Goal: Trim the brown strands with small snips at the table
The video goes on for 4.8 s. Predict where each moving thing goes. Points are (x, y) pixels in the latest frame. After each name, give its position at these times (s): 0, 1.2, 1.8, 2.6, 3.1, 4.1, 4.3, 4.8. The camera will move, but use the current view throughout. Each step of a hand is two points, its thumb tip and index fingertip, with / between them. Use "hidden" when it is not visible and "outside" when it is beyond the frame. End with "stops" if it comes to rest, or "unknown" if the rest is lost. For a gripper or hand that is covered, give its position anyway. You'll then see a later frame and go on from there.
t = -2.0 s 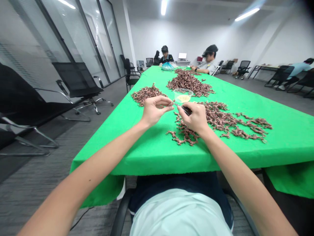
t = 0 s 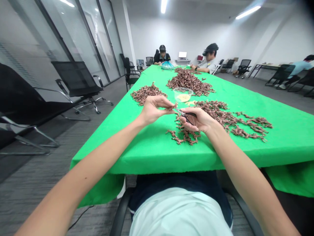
small black-handled snips: (186, 116) (185, 109) (184, 109) (184, 109) (184, 110) (184, 107) (185, 106) (183, 109)
knotted brown strand: (174, 107) (172, 104) (171, 104) (171, 104) (171, 104) (170, 102) (169, 102) (172, 105)
left hand: (177, 114)/(172, 107) (175, 111)/(170, 104) (175, 108)/(169, 103) (175, 109)/(169, 103) (175, 111)/(169, 104) (173, 106)/(174, 101) (174, 107)/(172, 102) (177, 111)/(172, 104)
right hand: (181, 110)/(184, 121) (179, 109)/(181, 111) (178, 109)/(180, 111) (178, 109)/(180, 113) (177, 108)/(183, 118) (179, 107)/(182, 111) (180, 105)/(183, 108) (178, 108)/(179, 113)

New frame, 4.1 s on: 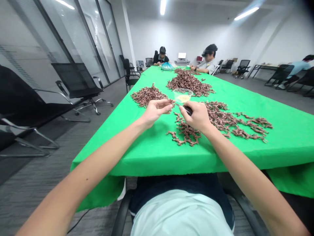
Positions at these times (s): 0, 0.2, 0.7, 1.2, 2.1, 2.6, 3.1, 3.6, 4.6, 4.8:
left hand: (175, 108)/(175, 103) (175, 108)/(173, 104) (178, 113)/(173, 106) (179, 114)/(173, 108) (179, 113)/(174, 109) (179, 112)/(176, 107) (178, 111)/(177, 107) (175, 108)/(176, 108) (177, 111)/(177, 105) (177, 112)/(176, 106)

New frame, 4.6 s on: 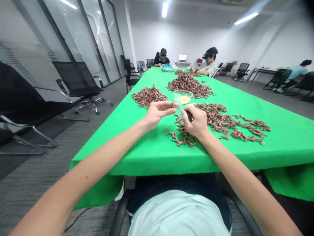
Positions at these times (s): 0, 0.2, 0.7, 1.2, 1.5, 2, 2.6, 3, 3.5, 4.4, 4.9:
knotted brown strand: (175, 106) (176, 107) (176, 107) (175, 107) (170, 109) (160, 90) hidden hidden hidden hidden hidden
knotted brown strand: (171, 134) (171, 134) (171, 134) (171, 134) (171, 134) (171, 134) (171, 134) (171, 133) (170, 125) (174, 114) (175, 110)
left hand: (177, 112)/(177, 106) (176, 112)/(176, 106) (177, 112)/(177, 107) (177, 112)/(177, 108) (175, 113)/(173, 111) (164, 94)/(159, 92) (166, 108)/(164, 107) (170, 136)/(173, 130) (174, 128)/(167, 126) (176, 119)/(176, 116) (174, 110)/(175, 109)

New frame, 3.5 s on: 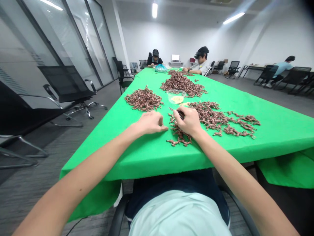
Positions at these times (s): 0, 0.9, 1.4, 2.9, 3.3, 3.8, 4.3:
knotted brown strand: (164, 127) (167, 115) (167, 111) (166, 111) (165, 113) stops
left hand: (168, 129)/(161, 127) (169, 120)/(169, 116) (166, 111)/(167, 110) (166, 110)/(169, 111) stops

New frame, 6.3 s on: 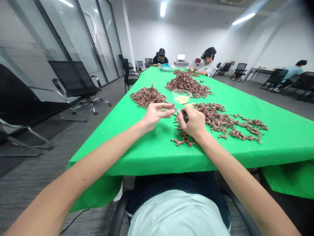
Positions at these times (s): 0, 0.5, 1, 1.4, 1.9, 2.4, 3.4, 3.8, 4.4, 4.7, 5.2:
small black-handled snips: (183, 114) (183, 114) (183, 115) (182, 115) (182, 115) (183, 114) (184, 113) (183, 113) (193, 108) stops
knotted brown strand: (174, 108) (174, 109) (174, 110) (174, 110) (173, 110) (172, 107) (162, 112) (148, 91) hidden hidden hidden
knotted brown strand: hidden hidden hidden hidden hidden hidden hidden (178, 120) (180, 119) (176, 116) (169, 114)
left hand: (176, 112)/(174, 107) (176, 114)/(173, 106) (178, 117)/(174, 108) (177, 117)/(173, 109) (176, 115)/(175, 109) (175, 112)/(174, 106) (165, 115)/(163, 113) (153, 89)/(149, 88) (181, 120)/(174, 120) (174, 120)/(173, 118) (166, 115)/(166, 116)
right hand: (178, 113)/(181, 114) (178, 113)/(181, 114) (178, 113)/(180, 115) (177, 114)/(180, 116) (178, 113)/(182, 114) (179, 113)/(182, 112) (179, 112)/(181, 113) (179, 113)/(181, 113) (189, 106)/(188, 109) stops

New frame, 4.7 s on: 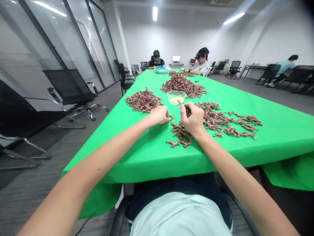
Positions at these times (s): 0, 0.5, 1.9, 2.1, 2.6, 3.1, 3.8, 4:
small black-handled snips: (185, 108) (185, 109) (178, 114) stops
knotted brown strand: (170, 118) (163, 117) (161, 118) (161, 118) (160, 117) (160, 117) (162, 120) (163, 119)
left hand: (169, 121)/(168, 120) (161, 117)/(161, 118) (160, 119)/(159, 119) (161, 119)/(159, 119) (160, 119)/(159, 119) (161, 120)/(160, 120) stops
right hand: (182, 107)/(182, 110) (180, 108)/(180, 111) (172, 114)/(174, 116) stops

